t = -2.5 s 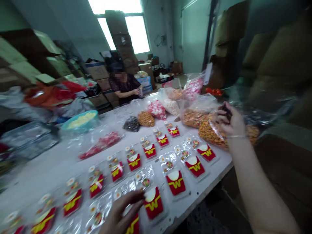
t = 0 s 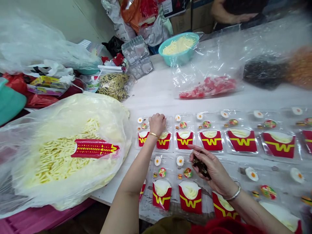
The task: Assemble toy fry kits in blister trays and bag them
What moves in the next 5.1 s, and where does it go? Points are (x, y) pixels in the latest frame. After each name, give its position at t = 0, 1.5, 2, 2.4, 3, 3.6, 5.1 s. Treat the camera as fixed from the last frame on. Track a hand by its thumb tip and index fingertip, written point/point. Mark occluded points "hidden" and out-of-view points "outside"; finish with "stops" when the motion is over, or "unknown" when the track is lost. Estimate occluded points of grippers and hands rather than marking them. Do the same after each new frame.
handful of dark toy cola bottles: (201, 166) (219, 160) (227, 163) (242, 158) (255, 157) (264, 157) outside
left hand: (165, 118)/(164, 119) (191, 116)/(188, 117) (223, 144)/(219, 144) (207, 112)/(208, 111) (255, 152)/(257, 146) (264, 150)/(266, 148) (278, 105)/(273, 107)
right hand: (196, 152)/(190, 147) (217, 147)/(208, 138) (226, 148)/(218, 139) (241, 143)/(234, 144) (254, 140)/(248, 140) (266, 139)/(258, 142) outside

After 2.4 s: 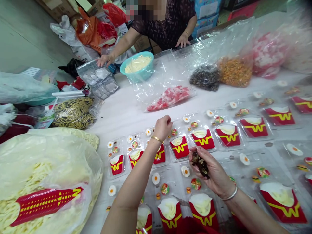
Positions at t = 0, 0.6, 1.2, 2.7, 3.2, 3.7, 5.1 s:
handful of dark toy cola bottles: (200, 164) (210, 159) (216, 158) (263, 157) (297, 163) outside outside
left hand: (171, 123)/(172, 122) (207, 157)/(208, 150) (213, 152)/(214, 150) (220, 106)/(218, 109) (273, 133)/(267, 141) (263, 100)/(259, 104) (279, 81)/(275, 84)
right hand: (197, 150)/(193, 151) (207, 144)/(204, 144) (213, 141)/(211, 144) (258, 142)/(251, 139) (293, 150)/(266, 128) (307, 134)/(297, 131) outside

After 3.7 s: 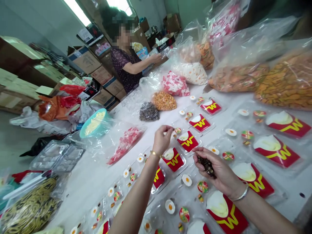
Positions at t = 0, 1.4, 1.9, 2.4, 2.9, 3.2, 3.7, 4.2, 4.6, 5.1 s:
handful of dark toy cola bottles: (206, 166) (243, 144) (242, 140) (242, 145) (262, 148) (259, 146) (253, 153) (266, 153) (280, 153) (299, 152)
small dark toy cola bottle: hidden hidden hidden hidden hidden hidden hidden hidden (261, 132) (247, 100)
left hand: (174, 129)/(175, 132) (186, 104)/(185, 107) (197, 102)/(195, 106) (236, 130)/(236, 132) (197, 90)/(199, 90) (190, 94)/(195, 91) (186, 106)/(187, 104) (214, 112)/(213, 111) (275, 123)/(267, 125) (249, 98)/(246, 100)
right hand: (198, 153)/(196, 150) (238, 127)/(233, 130) (239, 124)/(226, 125) (238, 125)/(232, 139) (255, 128)/(238, 130) (253, 126)/(238, 129) (248, 135)/(231, 131) (263, 135)/(244, 124) (276, 132)/(260, 125) (297, 131)/(276, 127)

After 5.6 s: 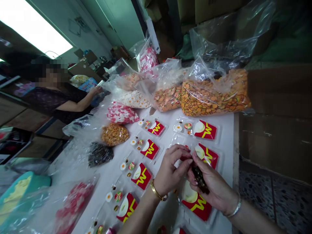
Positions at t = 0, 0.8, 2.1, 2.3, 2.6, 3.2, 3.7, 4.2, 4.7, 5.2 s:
handful of dark toy cola bottles: (199, 179) (206, 190) outside outside outside outside outside outside outside hidden
left hand: (192, 162)/(194, 159) (177, 146)/(177, 147) outside/(186, 221) outside outside outside outside outside outside unknown
right hand: (193, 153)/(191, 169) (197, 168)/(190, 166) (187, 220)/(185, 227) outside outside outside outside outside outside unknown

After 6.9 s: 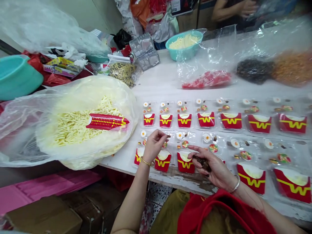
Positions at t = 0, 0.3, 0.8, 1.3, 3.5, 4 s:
handful of dark toy cola bottles: (204, 164) (201, 163) (198, 158) (192, 162) hidden hidden
left hand: (169, 137)/(168, 139) (165, 134)/(166, 135) (167, 137)/(168, 136) (178, 148)/(179, 150) unknown
right hand: (196, 153)/(190, 148) (192, 152)/(188, 150) (194, 144)/(187, 147) (188, 143)/(178, 149) unknown

